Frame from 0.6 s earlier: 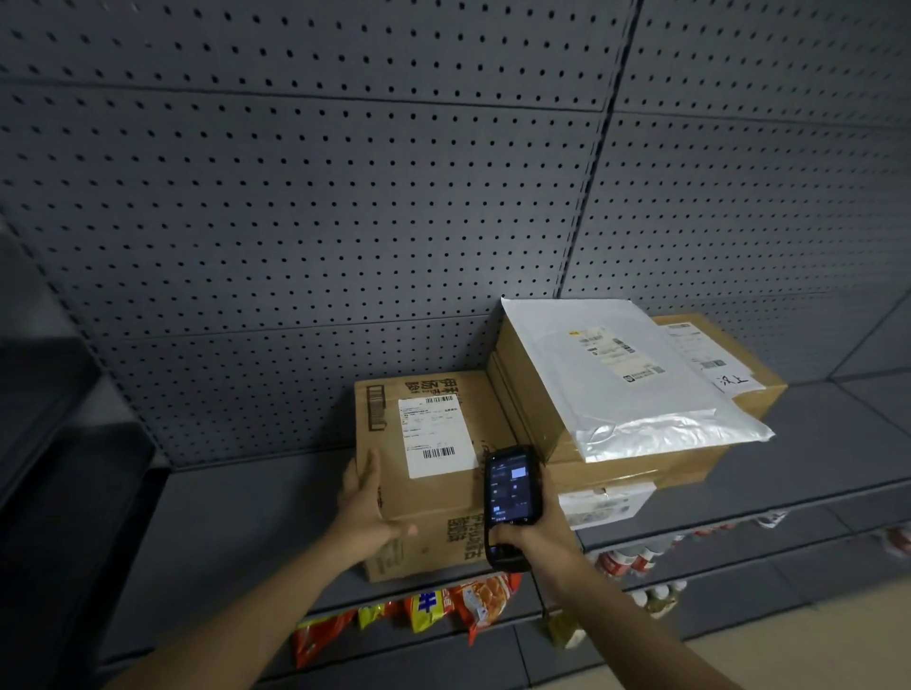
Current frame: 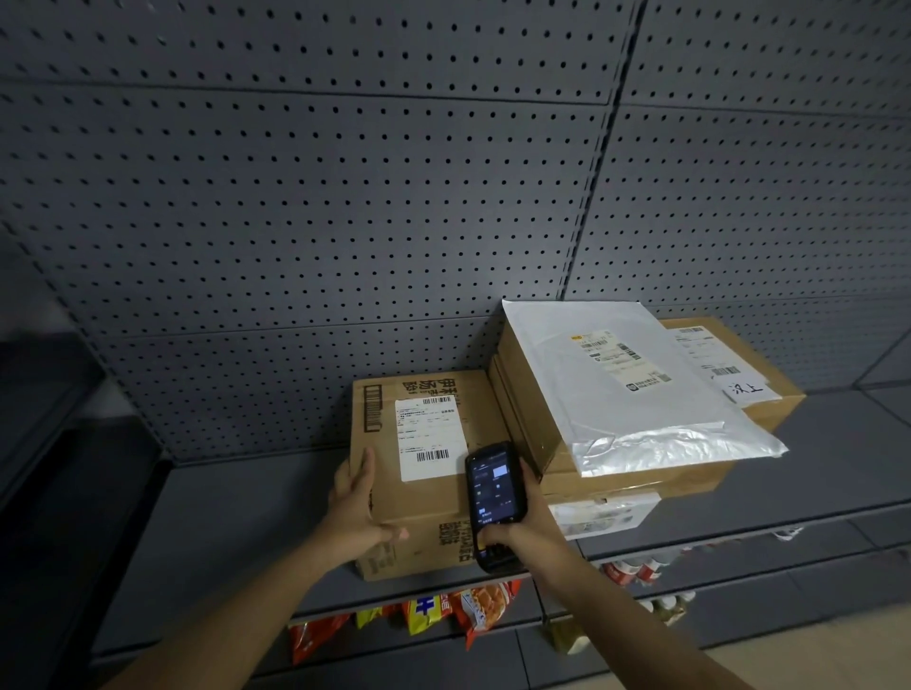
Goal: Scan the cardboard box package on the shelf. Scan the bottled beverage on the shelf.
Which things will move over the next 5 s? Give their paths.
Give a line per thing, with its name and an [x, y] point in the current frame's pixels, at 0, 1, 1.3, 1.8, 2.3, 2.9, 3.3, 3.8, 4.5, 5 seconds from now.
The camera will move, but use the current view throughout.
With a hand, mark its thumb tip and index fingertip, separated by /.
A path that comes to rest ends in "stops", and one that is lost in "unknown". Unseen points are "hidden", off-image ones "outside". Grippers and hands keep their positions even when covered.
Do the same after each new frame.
black handheld barcode scanner: [498, 505] [511, 511] [572, 564] outside outside outside outside outside outside outside
left hand: [411, 533]/[362, 443] [427, 513]/[427, 461] [499, 539]/[516, 499] outside/[836, 669] outside outside outside outside outside outside
right hand: [476, 544]/[503, 460] [487, 547]/[515, 470] [549, 604]/[571, 521] outside outside outside outside outside outside outside

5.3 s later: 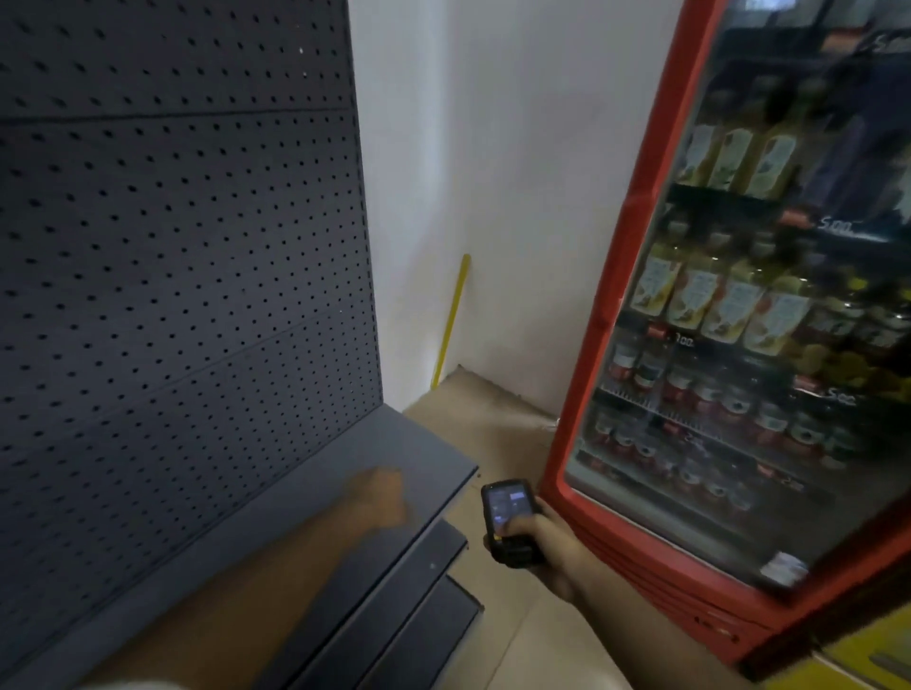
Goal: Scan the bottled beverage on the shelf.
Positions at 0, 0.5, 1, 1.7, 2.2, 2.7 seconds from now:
black handheld barcode scanner: [512, 522] [457, 444] [417, 429] [419, 444] stops
left hand: [405, 505]/[392, 508] [391, 469]/[374, 459] [360, 468]/[346, 473] [376, 477]/[362, 472] [379, 515]/[371, 517] [371, 506]/[365, 511]
right hand: [501, 540]/[496, 506] [449, 458]/[453, 459] [410, 439]/[411, 434] [424, 460]/[422, 459] [436, 467]/[433, 463] [441, 467]/[438, 469]

